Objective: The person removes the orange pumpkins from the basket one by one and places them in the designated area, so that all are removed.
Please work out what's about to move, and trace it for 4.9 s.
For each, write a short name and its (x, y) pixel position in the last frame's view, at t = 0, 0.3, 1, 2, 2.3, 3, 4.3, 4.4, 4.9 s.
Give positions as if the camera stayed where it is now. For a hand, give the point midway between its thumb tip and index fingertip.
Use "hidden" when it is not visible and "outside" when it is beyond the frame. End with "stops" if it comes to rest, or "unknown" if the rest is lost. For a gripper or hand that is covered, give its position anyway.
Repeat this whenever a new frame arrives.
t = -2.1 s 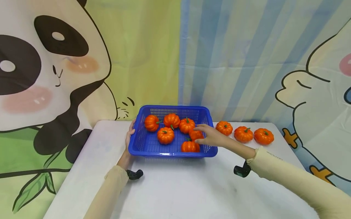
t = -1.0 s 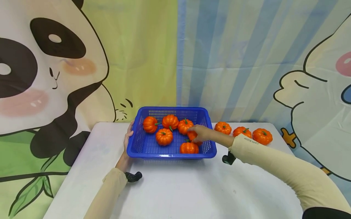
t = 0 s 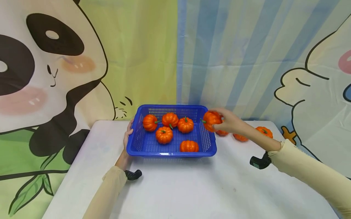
small orange pumpkin: (212, 120) (229, 120) (237, 129) (231, 139) (229, 140) (224, 143) (225, 139) stops
right hand: (210, 119) (228, 118) (237, 124) (230, 136) (228, 138) (222, 142) (210, 140) (208, 142) (197, 146)

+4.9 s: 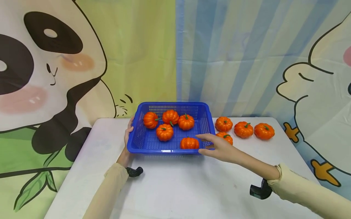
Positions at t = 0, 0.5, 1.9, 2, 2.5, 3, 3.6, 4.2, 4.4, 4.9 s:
small orange pumpkin: (165, 133) (165, 133) (163, 134) (162, 134) (161, 133) (160, 128) (167, 130) (196, 138) (208, 138) (232, 138)
right hand: (196, 144) (185, 143) (157, 133) (156, 134) (156, 133) (155, 126) (164, 128) (193, 137) (206, 137) (233, 137)

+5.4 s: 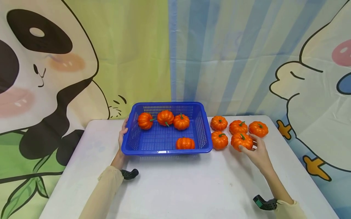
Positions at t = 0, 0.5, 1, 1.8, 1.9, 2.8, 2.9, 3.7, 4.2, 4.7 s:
small orange pumpkin: (185, 144) (185, 144) (185, 144) (185, 144) (185, 144) (185, 144) (185, 144) (184, 144) (186, 140) (207, 135)
right hand: (244, 139) (243, 143) (243, 144) (240, 144) (238, 144) (203, 144) (199, 142) (181, 139) (184, 135) (207, 129)

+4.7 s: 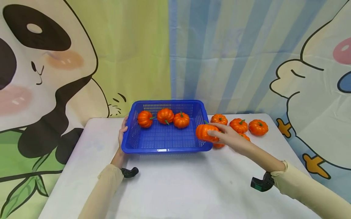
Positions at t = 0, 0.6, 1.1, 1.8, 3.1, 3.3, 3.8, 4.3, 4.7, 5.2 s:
small orange pumpkin: (207, 133) (247, 132) (264, 137) (267, 139) (262, 144) stops
right hand: (207, 128) (247, 127) (265, 132) (267, 138) (255, 136) (243, 140) (225, 150) (217, 156) (209, 157) (200, 157)

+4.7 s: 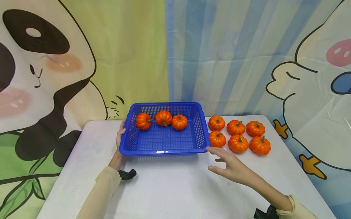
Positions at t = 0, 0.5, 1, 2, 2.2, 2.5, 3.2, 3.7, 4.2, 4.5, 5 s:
small orange pumpkin: (143, 122) (143, 122) (143, 122) (143, 122) (143, 121) (143, 121) (143, 121) (148, 113) (184, 127) (206, 136) (224, 144)
right hand: (206, 158) (197, 158) (178, 151) (139, 115) (138, 116) (138, 117) (139, 117) (146, 111) (183, 124) (206, 133) (226, 140)

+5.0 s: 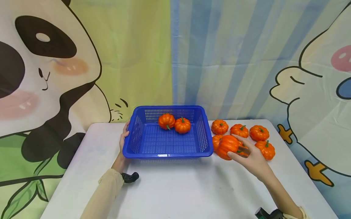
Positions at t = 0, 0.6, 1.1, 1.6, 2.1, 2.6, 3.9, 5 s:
small orange pumpkin: (228, 147) (230, 156) (231, 157) (233, 157) (228, 160) (220, 164) stops
right hand: (229, 144) (230, 151) (233, 153) (232, 152) (226, 157) (219, 161) (224, 159) (206, 162)

